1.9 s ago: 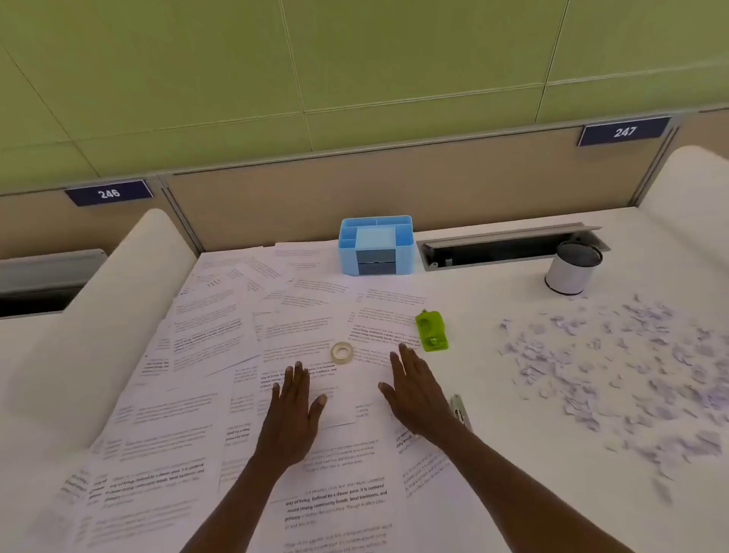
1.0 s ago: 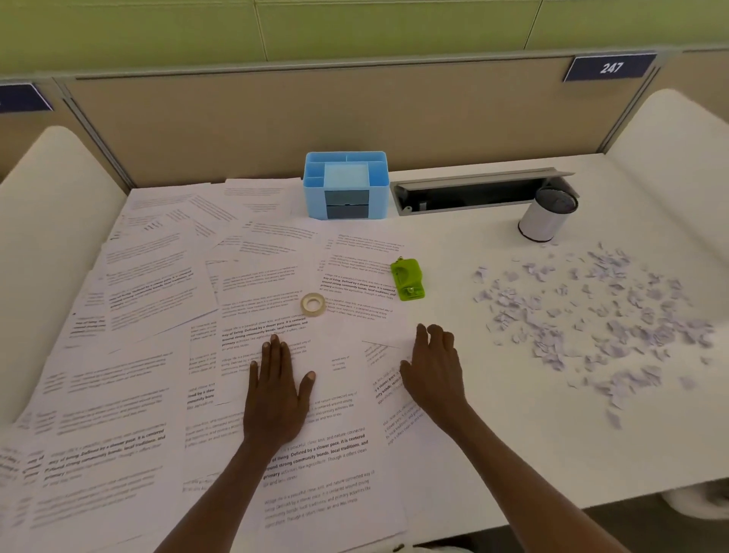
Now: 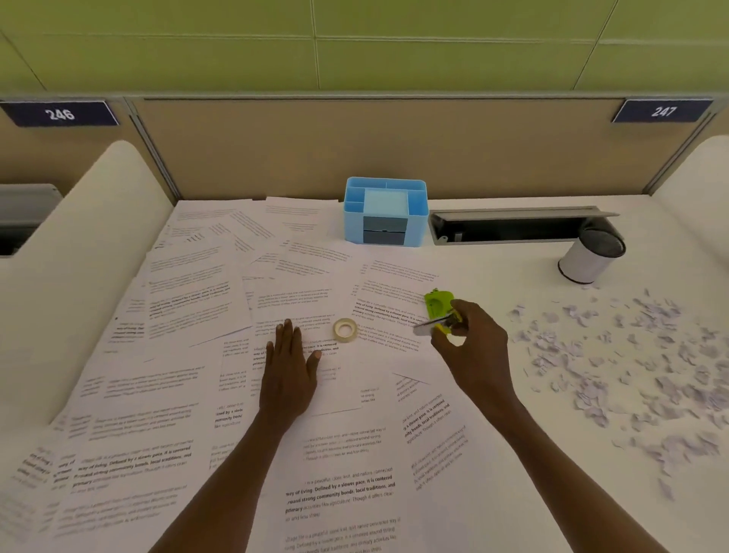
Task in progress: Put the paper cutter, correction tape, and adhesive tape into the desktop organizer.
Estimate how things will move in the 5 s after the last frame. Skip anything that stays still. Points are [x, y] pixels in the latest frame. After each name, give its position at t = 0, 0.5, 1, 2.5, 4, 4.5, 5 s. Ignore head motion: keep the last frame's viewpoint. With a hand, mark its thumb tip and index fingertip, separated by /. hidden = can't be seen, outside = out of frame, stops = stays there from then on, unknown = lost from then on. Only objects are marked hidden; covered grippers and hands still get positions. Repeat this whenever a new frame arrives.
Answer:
silver and yellow paper cutter: [439, 324] [382, 203] [358, 191] [359, 207] stops
green correction tape: [440, 307] [440, 307] [440, 307] [439, 309] [419, 197] [414, 205] [412, 206]
right hand: [431, 329]/[445, 305] [385, 213]/[392, 188] [358, 196]/[360, 175] [440, 298]/[456, 296] [425, 187]/[426, 190] [418, 198]/[427, 194] [419, 198]/[423, 195]

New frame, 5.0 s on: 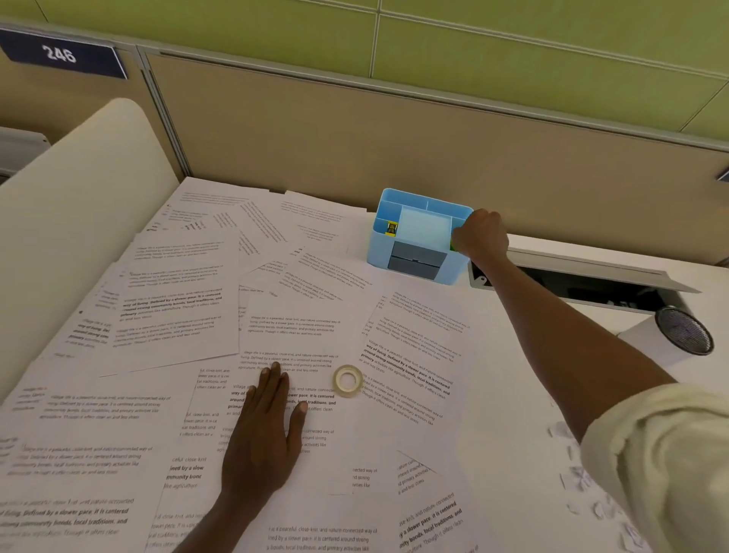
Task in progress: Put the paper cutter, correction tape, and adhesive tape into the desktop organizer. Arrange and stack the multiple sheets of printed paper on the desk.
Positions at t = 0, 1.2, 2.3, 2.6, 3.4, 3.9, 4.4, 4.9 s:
roll of adhesive tape: [347, 381] [346, 378] [421, 223] stops
stack of printed sheets: [294, 385] [294, 385] [294, 385] [294, 385] [293, 388] [291, 405] [287, 412] [280, 407]
left hand: [301, 406]/[281, 373] [303, 409]/[280, 375] [305, 409]/[284, 375] [305, 408]/[283, 374] [303, 404]/[281, 370] [294, 431]/[282, 396] [284, 490]/[255, 439] [284, 495]/[257, 439]
right hand: [466, 233]/[472, 229] [335, 391]/[349, 357] [410, 227]/[429, 212] [411, 226]/[430, 212] [378, 471]/[406, 445] [365, 475]/[364, 465] [314, 457]/[347, 445] [304, 449]/[344, 432]

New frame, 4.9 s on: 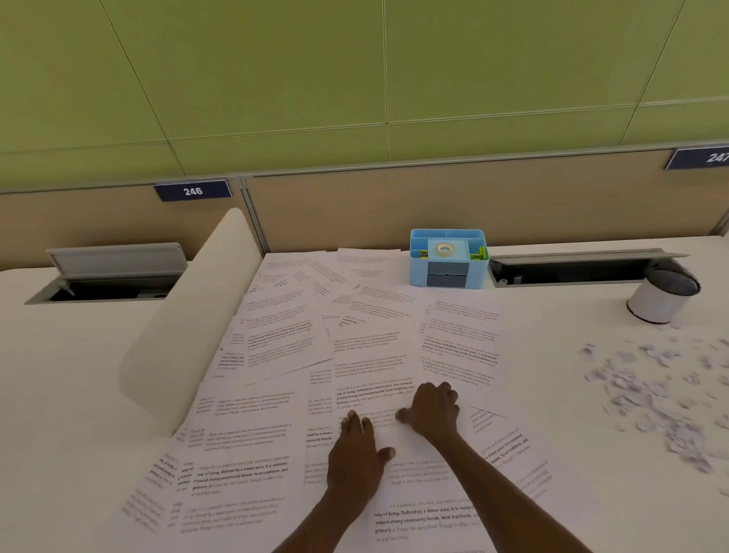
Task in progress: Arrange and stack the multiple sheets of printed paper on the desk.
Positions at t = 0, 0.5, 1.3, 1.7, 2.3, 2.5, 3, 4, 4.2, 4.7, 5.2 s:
stack of printed sheets: [374, 382] [368, 382] [378, 413] [368, 418] [357, 427] [372, 433] [359, 437] [369, 408] [379, 389] [407, 419] [411, 366]
printed paper sheet: [460, 348] [460, 348] [460, 348] [456, 347] [486, 387] [478, 402] [482, 397] [440, 304] [409, 374] hidden hidden
left hand: [389, 443]/[361, 410] [381, 439]/[339, 406] [361, 421]/[354, 400] [351, 433]/[342, 417] [343, 442]/[337, 426] [358, 445]/[351, 429] [341, 453]/[336, 439] [370, 416]/[370, 396] [353, 393]/[368, 384] [326, 376]/[359, 380] [365, 357]/[358, 330]
right hand: [397, 409]/[423, 396] [397, 412]/[417, 394] [464, 410]/[470, 418] [472, 383]/[510, 382] [520, 424]/[542, 421] [522, 459]/[544, 451] [542, 432]/[539, 409] [506, 309]/[510, 306] [464, 375]/[466, 368] [435, 391]/[438, 379] [442, 358]/[447, 344]

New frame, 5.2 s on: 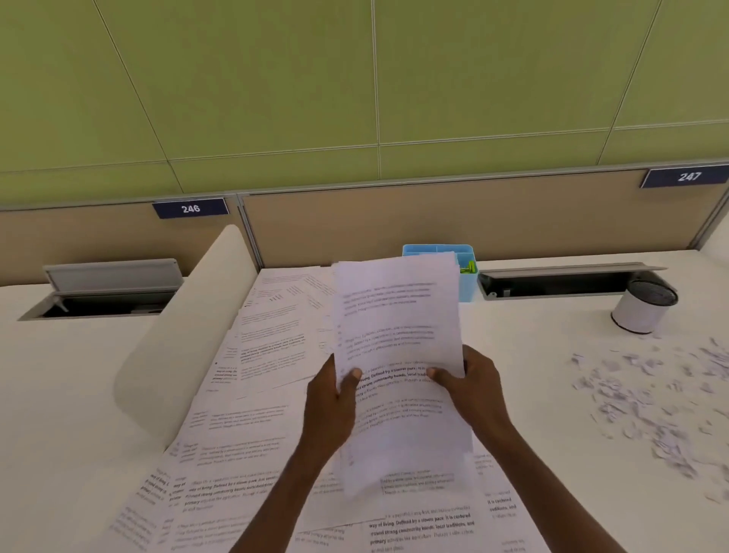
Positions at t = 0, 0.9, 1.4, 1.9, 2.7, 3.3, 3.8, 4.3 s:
stack of printed sheets: [402, 374] [373, 388] [313, 372] [314, 384] [319, 392] [353, 403] [400, 412] [395, 421]
printed paper sheet: [419, 525] [419, 525] [425, 513] [432, 514] [484, 511] [502, 423] [415, 383] [396, 432]
left hand: [358, 365]/[351, 339] [361, 414]/[338, 391] [307, 410]/[286, 385] [309, 422]/[280, 396] [313, 425]/[287, 397] [334, 422]/[325, 397] [363, 421]/[371, 412] [320, 396]/[350, 400]
right hand: [432, 366]/[438, 352] [403, 414]/[406, 390] [422, 477]/[471, 460] [433, 478]/[457, 461] [509, 450]/[508, 435] [500, 331]/[501, 327] [447, 336]/[444, 321] [424, 394]/[429, 383]

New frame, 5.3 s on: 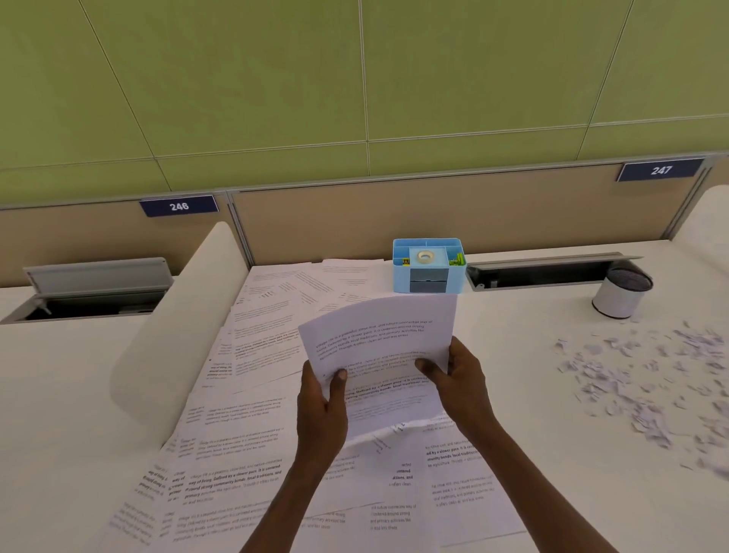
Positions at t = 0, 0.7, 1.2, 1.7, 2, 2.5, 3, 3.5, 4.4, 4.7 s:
stack of printed sheets: [384, 368] [320, 350] [321, 357] [327, 371] [351, 411] [375, 397] [362, 337] [348, 367] [321, 359] [329, 351]
printed paper sheet: [465, 479] [457, 463] [458, 456] [490, 379] [431, 344] [378, 391] hidden hidden hidden hidden
left hand: [343, 372]/[327, 351] [298, 378]/[276, 357] [300, 386]/[284, 365] [305, 397]/[291, 374] [339, 417]/[338, 398] [343, 411]/[346, 390] [319, 363]/[318, 352] [319, 401]/[305, 382] [299, 386]/[283, 373] [306, 376]/[289, 362]
right hand: [420, 361]/[423, 340] [436, 453]/[489, 440] [463, 430]/[479, 420] [475, 336]/[480, 320] [446, 308]/[451, 291] [412, 369]/[432, 360] [413, 339]/[414, 332] [394, 397]/[389, 374] [450, 353]/[481, 363] [441, 355]/[458, 352]

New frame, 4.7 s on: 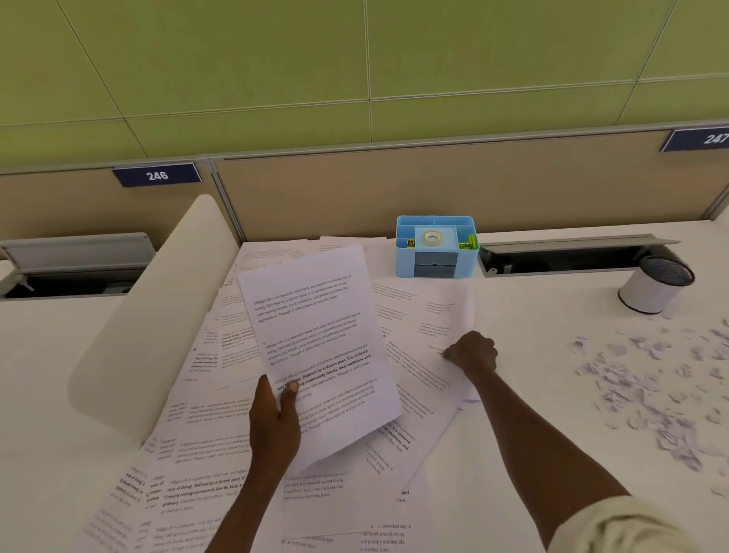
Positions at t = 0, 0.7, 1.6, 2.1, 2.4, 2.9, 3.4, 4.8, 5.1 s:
stack of printed sheets: [319, 353] [326, 353] [376, 362] [374, 348] [379, 336] [377, 368] [371, 367] [291, 361] [299, 360]
printed paper sheet: [439, 331] [445, 312] [373, 405] [366, 464] hidden hidden hidden hidden hidden
printed paper sheet: [419, 405] [419, 405] [419, 405] [419, 405] [419, 405] [419, 405] [419, 405] [398, 370] [411, 372]
left hand: [292, 383]/[274, 364] [295, 379]/[278, 357] [339, 381]/[339, 354] [320, 375]/[330, 367] [329, 373]/[320, 358] [325, 378]/[314, 358] [334, 406]/[318, 382] [263, 396]/[251, 375] [271, 395]/[254, 370]
right hand: [446, 352]/[465, 348] [486, 312]/[486, 313] [444, 352]/[445, 348] [438, 365]/[433, 353] [434, 360]/[435, 338] [423, 363]/[424, 340] [410, 403]/[407, 379] [430, 369]/[445, 360] [440, 379]/[455, 376]

